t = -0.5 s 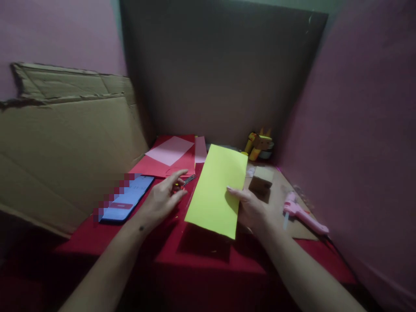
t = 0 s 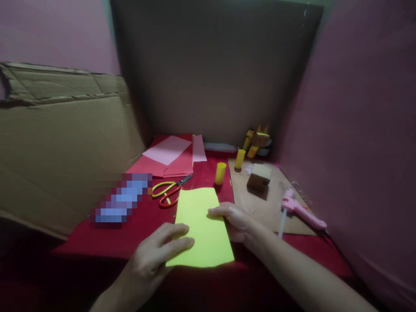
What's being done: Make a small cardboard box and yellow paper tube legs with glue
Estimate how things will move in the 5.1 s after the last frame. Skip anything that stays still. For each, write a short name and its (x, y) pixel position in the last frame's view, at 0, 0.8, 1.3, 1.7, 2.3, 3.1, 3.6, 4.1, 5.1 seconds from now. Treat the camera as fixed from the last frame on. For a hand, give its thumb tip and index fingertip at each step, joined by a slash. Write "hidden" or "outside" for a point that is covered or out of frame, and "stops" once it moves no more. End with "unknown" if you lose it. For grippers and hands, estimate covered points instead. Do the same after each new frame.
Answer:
yellow paper sheet: (201, 227) (202, 207) (202, 208) (203, 207) (203, 203) (204, 201) (204, 201) (204, 200) (203, 197)
left hand: (173, 249)/(192, 241) (189, 235)/(193, 225) (191, 225)/(194, 226) (195, 233)/(198, 226) (199, 226)/(203, 223) (199, 209)/(196, 215) (199, 206)/(197, 212) (198, 206)/(194, 212) (197, 215)/(196, 206)
right hand: (208, 216)/(201, 212) (214, 232)/(209, 235) (218, 224)/(213, 226) (217, 222)/(211, 224) (212, 227)/(209, 224) (214, 214)/(213, 216) (214, 210)/(212, 209) (227, 210)/(214, 207) (209, 210)/(206, 208)

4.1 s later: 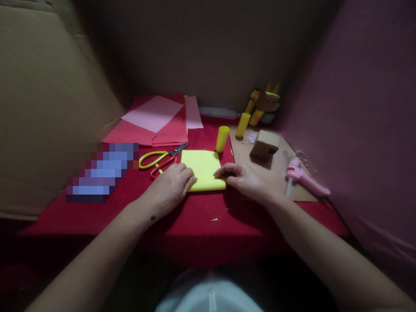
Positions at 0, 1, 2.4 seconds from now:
left hand: (196, 178)/(191, 184) (195, 187)/(193, 178) (201, 186)/(202, 185)
right hand: (228, 180)/(214, 178) (209, 181)/(205, 179) (212, 190)/(212, 185)

